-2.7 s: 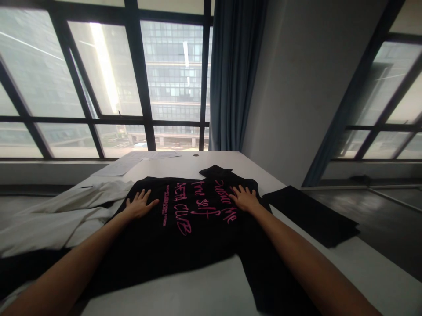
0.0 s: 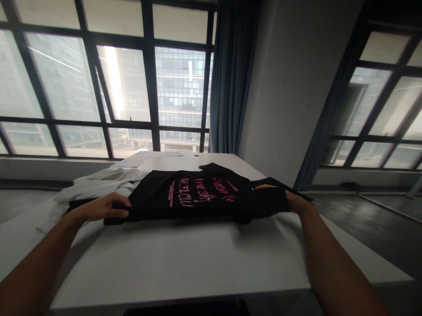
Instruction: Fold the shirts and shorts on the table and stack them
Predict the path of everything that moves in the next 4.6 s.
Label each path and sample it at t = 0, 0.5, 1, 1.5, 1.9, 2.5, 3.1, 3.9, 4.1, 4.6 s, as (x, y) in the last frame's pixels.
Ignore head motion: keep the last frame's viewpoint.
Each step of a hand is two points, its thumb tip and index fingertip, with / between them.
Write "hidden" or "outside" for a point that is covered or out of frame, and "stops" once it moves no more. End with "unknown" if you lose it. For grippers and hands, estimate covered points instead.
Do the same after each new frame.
black T-shirt with pink lettering: (194, 194) (195, 206) (195, 207) (192, 210) (190, 205) (193, 197) (193, 199) (192, 192) stops
left hand: (129, 214)/(128, 216) (145, 212)/(149, 200) (154, 201)/(149, 201) (159, 174)/(159, 172) (157, 167)/(156, 170) (148, 206)/(154, 199) (126, 220)/(131, 219) unknown

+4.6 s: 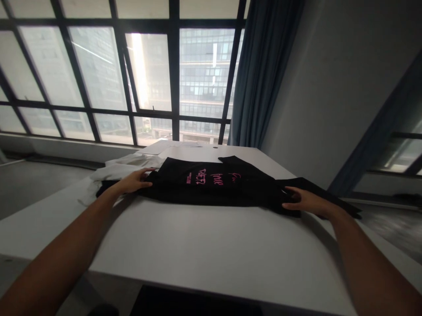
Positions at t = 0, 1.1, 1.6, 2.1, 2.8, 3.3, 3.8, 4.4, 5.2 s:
black T-shirt with pink lettering: (210, 183) (215, 197) (212, 198) (207, 191) (214, 193) (209, 194) (205, 198) (210, 191) (213, 196)
left hand: (154, 186)/(156, 173) (145, 196)/(149, 188) (156, 191)/(152, 189) (157, 182)/(158, 178) (175, 200)/(179, 191) (177, 170)/(175, 170) (174, 164)/(177, 163) (168, 157)/(169, 157) (157, 171)/(161, 171)
right hand: (282, 203)/(281, 191) (296, 212)/(297, 208) (273, 200)/(271, 198) (257, 180)/(259, 171) (259, 202)/(260, 194) (246, 169)/(250, 170) (235, 161)/(238, 163) (256, 162)/(256, 160) (284, 199)/(280, 196)

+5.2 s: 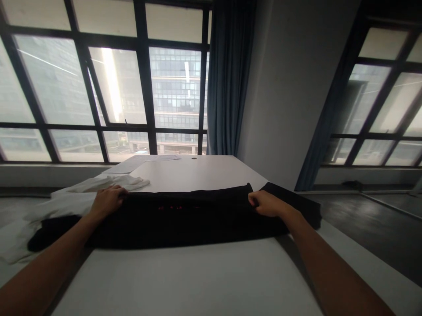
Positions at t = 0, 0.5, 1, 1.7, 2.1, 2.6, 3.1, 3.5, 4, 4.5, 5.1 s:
black T-shirt with pink lettering: (188, 217) (191, 218) (188, 219) (175, 199) (176, 201) (204, 217) (211, 219) (212, 222) (214, 211) (209, 207) (209, 207)
left hand: (123, 196)/(128, 195) (142, 214)/(146, 206) (140, 217)/(144, 206) (143, 210)/(147, 205) (131, 216)/(140, 212) (181, 275)/(191, 274) (167, 249)/(180, 246) (178, 239)/(183, 243) (185, 220)/(179, 230) (180, 226)/(181, 218) (178, 249)/(183, 234)
right hand: (257, 210)/(253, 208) (243, 212)/(245, 204) (238, 203)/(242, 195) (204, 168)/(208, 165) (191, 221)/(183, 215) (240, 224)/(234, 228) (255, 236)/(237, 213) (252, 246)/(242, 246) (246, 211)/(242, 214) (239, 212)/(235, 205) (245, 230)/(237, 217)

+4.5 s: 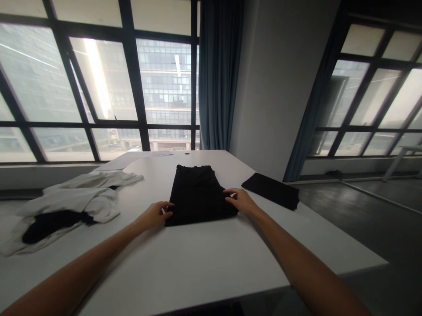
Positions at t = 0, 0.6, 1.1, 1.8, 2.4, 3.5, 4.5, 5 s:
black T-shirt with pink lettering: (199, 195) (197, 194) (195, 204) (186, 206) (180, 206) (184, 209) (231, 162) (245, 177)
left hand: (172, 212)/(173, 206) (170, 231)/(175, 219) (172, 224)/(174, 228) (162, 226)/(164, 232) (166, 193)/(165, 187) (174, 201)/(170, 193) (161, 210)/(161, 203) (161, 210)/(161, 203)
right hand: (226, 198)/(223, 192) (230, 213)/(224, 202) (233, 212)/(229, 211) (231, 215)/(234, 217) (197, 188)/(202, 177) (200, 195)/(208, 188) (240, 144)/(239, 145) unknown

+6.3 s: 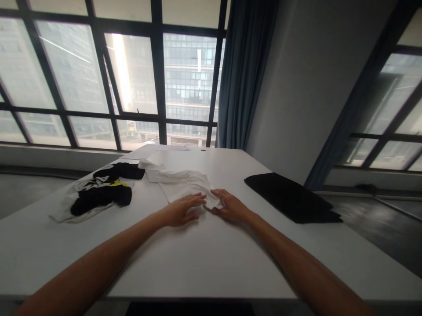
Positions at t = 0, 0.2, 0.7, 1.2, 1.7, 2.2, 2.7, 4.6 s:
white shirt: (181, 183) (184, 185) (205, 195) (207, 200) (208, 204) (205, 212) (199, 210) (195, 187)
left hand: (196, 213)/(204, 202) (182, 206)/(185, 194) (177, 183)/(174, 187) (175, 203)/(178, 196) (161, 174)/(164, 177) (154, 199)/(156, 190) (148, 178)/(145, 180) (171, 180)/(168, 176)
right hand: (214, 209)/(210, 192) (216, 198)/(212, 199) (243, 173)/(242, 182) (241, 205)/(234, 189) (245, 190)/(240, 192) (246, 214)/(236, 196) (253, 184)/(252, 191) (220, 186)/(226, 180)

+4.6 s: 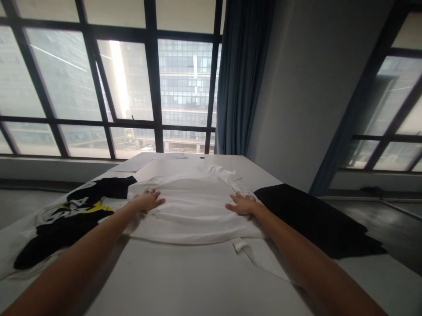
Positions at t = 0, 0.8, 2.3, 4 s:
white shirt: (194, 206) (191, 207) (189, 212) (180, 232)
left hand: (165, 199)/(162, 193) (131, 244)/(135, 234) unknown
right hand: (225, 206)/(231, 196) (253, 264)/(252, 252) (278, 258)/(255, 238) (279, 243)/(281, 236)

